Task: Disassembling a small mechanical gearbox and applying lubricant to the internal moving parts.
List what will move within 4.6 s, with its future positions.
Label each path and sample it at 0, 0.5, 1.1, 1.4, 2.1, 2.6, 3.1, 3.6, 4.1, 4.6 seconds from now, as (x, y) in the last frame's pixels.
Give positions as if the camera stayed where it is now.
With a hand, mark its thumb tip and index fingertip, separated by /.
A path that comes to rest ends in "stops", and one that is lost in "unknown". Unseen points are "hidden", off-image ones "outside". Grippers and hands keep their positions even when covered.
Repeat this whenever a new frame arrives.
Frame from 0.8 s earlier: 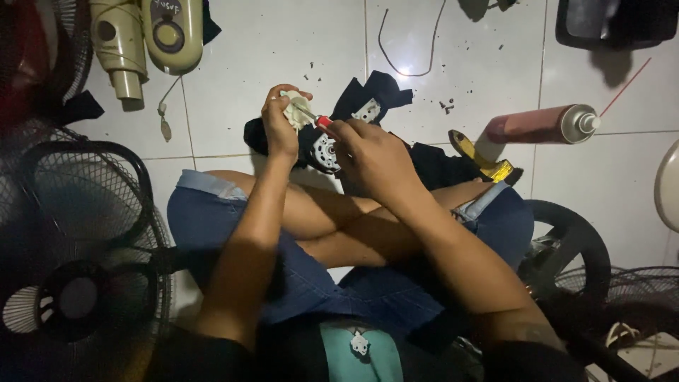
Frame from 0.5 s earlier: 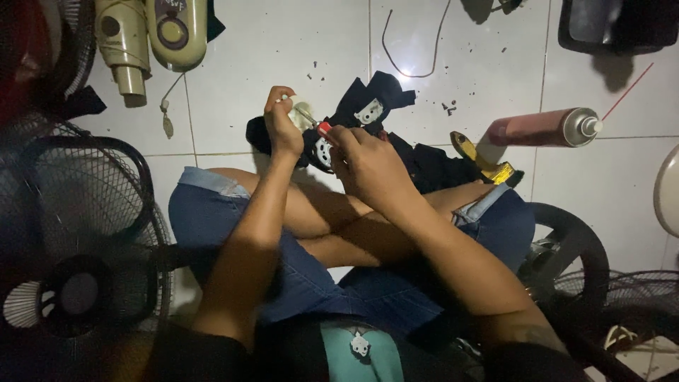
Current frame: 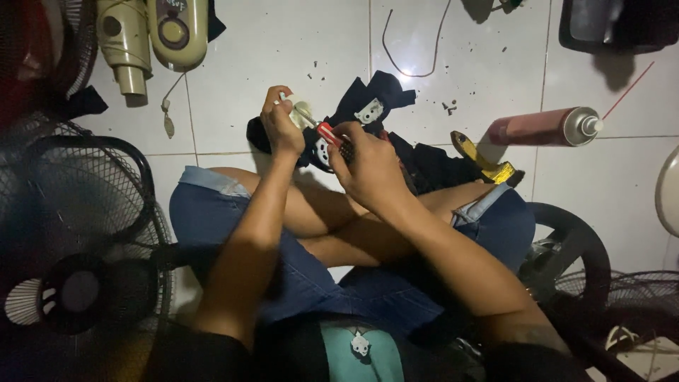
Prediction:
cream plastic gearbox housing with gears: (300, 115) (301, 114) (303, 105) (290, 97) (294, 101) (297, 104) (298, 105) (300, 106) (320, 113) (318, 116)
red-handled screwdriver: (325, 131) (336, 130) (417, 53) (342, 137) (318, 139) (324, 145) stops
white plastic gearbox cover: (369, 111) (369, 111) (369, 111) (369, 111) (369, 111) (369, 111) (364, 114) (362, 109) (350, 98) (325, 105)
left hand: (291, 103)/(294, 98) (293, 105)/(294, 99) (280, 85)/(300, 80) (256, 80)/(291, 78) (265, 83)/(297, 82) (268, 85)/(298, 84) (269, 85)/(301, 85) (270, 82)/(301, 86) (300, 84)/(325, 93) (299, 91)/(320, 90)
right hand: (332, 150)/(336, 132) (334, 146)/(339, 130) (413, 86)/(421, 62) (364, 163)/(367, 155) (340, 165)/(359, 152) (384, 123)/(370, 116) (379, 105)/(376, 98) (380, 104)/(377, 101) (369, 91)/(372, 82) (349, 107)/(356, 99)

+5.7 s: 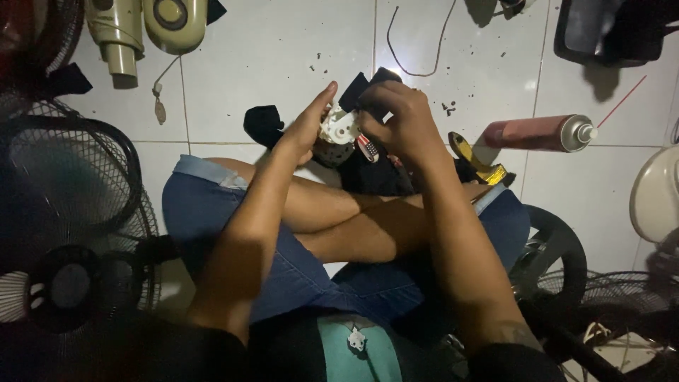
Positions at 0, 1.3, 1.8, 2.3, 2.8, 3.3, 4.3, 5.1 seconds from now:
cream plastic gearbox housing with gears: (333, 126) (336, 134) (341, 139) (346, 137) (348, 134) (358, 153) (361, 293) (370, 316)
white plastic gearbox cover: (341, 126) (340, 132) (345, 138) (350, 135) (353, 131) (362, 152) (365, 298) (374, 323)
left hand: (343, 76)/(339, 97) (343, 95)/(351, 107) (348, 113)/(343, 131) (346, 149)/(360, 125) (344, 145)/(360, 126) (357, 159)/(368, 130) (369, 299)/(386, 258) (358, 300)/(380, 255)
right hand: (357, 112)/(361, 102) (353, 123)/(349, 103) (353, 129)/(357, 102) (360, 128)/(362, 102) (363, 122)/(362, 99) (375, 143)/(377, 116) (376, 288)/(382, 262) (372, 365)/(380, 335)

